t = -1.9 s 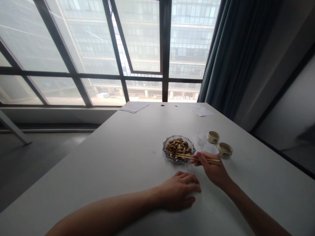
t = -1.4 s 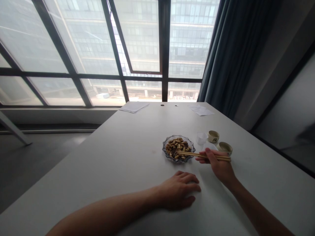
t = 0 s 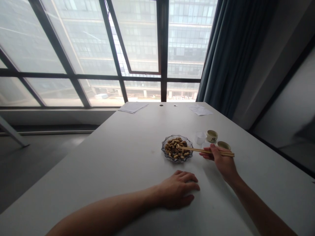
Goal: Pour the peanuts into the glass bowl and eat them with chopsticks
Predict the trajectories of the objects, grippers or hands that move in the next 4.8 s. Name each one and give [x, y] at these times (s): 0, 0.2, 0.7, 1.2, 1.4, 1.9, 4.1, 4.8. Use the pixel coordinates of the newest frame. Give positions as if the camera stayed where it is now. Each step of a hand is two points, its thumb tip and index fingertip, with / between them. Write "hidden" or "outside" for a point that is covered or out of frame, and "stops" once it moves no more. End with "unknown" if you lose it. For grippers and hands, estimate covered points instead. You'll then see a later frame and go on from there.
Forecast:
pair of wooden chopsticks: [207, 151] [221, 146] [267, 162] [263, 163] [261, 160] [201, 153] [266, 162] [262, 161]
right hand: [210, 142]/[205, 149] [226, 139]/[220, 144] [269, 152]/[260, 157] [266, 153]/[258, 158] [266, 151]/[256, 156] [202, 145]/[198, 152] [272, 153]/[261, 158] [266, 152]/[258, 156]

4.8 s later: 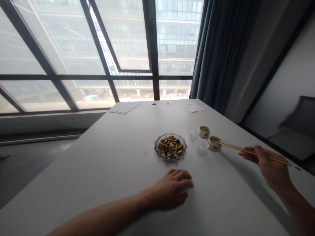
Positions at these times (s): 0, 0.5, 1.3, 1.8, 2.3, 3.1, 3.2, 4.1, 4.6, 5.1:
pair of wooden chopsticks: [251, 153] [233, 151] [183, 149] [184, 147] [186, 146] [184, 151] [184, 151] [255, 156] [250, 156] [250, 156]
right hand: [254, 144]/[247, 149] [239, 144]/[230, 147] [182, 142]/[180, 149] [186, 137]/[184, 146] [189, 135]/[186, 144] [182, 147]/[182, 154] [183, 145]/[183, 153] [260, 148]/[252, 152] [259, 149]/[247, 154] [256, 151]/[250, 154]

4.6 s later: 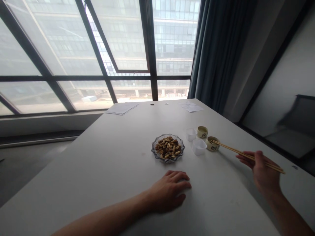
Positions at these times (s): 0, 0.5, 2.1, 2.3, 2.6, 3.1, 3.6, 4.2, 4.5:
pair of wooden chopsticks: [248, 156] [248, 156] [255, 159] [207, 152] [193, 154] [193, 157] [229, 148] [252, 157] [227, 150]
right hand: [256, 149]/[245, 154] [254, 151]/[247, 154] [256, 151]/[250, 155] [210, 146]/[205, 150] [193, 148]/[190, 153] [192, 150]/[190, 156] [233, 140]/[227, 144] [255, 149]/[248, 153] [230, 144]/[223, 147]

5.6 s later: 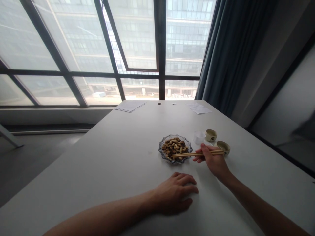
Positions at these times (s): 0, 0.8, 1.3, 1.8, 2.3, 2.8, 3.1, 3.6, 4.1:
pair of wooden chopsticks: [198, 154] [271, 160] [263, 163] [228, 160] [194, 155] [199, 156] [234, 153] [273, 166] [269, 164]
right hand: [200, 143]/[197, 152] [273, 150]/[264, 155] [266, 155]/[260, 160] [230, 152]/[223, 156] [195, 147]/[192, 154] [201, 146]/[196, 154] [239, 144]/[230, 148] [275, 156]/[265, 160] [269, 154]/[261, 158]

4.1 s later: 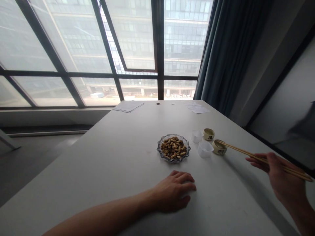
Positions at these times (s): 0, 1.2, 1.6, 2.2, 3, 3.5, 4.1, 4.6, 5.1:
pair of wooden chopsticks: [263, 161] [191, 158] [193, 154] [189, 154] [192, 152] [190, 155] [203, 147] [189, 155] [189, 156]
right hand: [263, 151]/[255, 155] [189, 151]/[187, 160] [192, 144]/[189, 155] [184, 149]/[186, 158] [190, 144]/[188, 153] [189, 146]/[186, 154] [204, 139]/[199, 146] [187, 150]/[186, 156] [186, 150]/[186, 159]

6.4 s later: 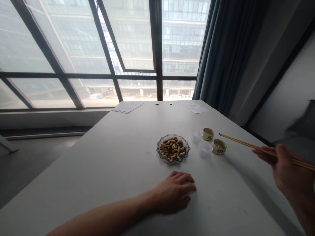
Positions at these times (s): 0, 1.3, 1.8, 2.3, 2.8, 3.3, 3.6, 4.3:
pair of wooden chopsticks: [266, 151] [185, 152] [184, 151] [183, 151] [183, 150] [185, 151] [187, 150] [182, 150]
right hand: [273, 144]/[265, 149] [182, 148]/[182, 157] [180, 148]/[181, 156] [180, 148]/[180, 157] [179, 150]/[180, 155] [182, 149]/[183, 156] [183, 147]/[184, 155] [177, 149]/[179, 155]

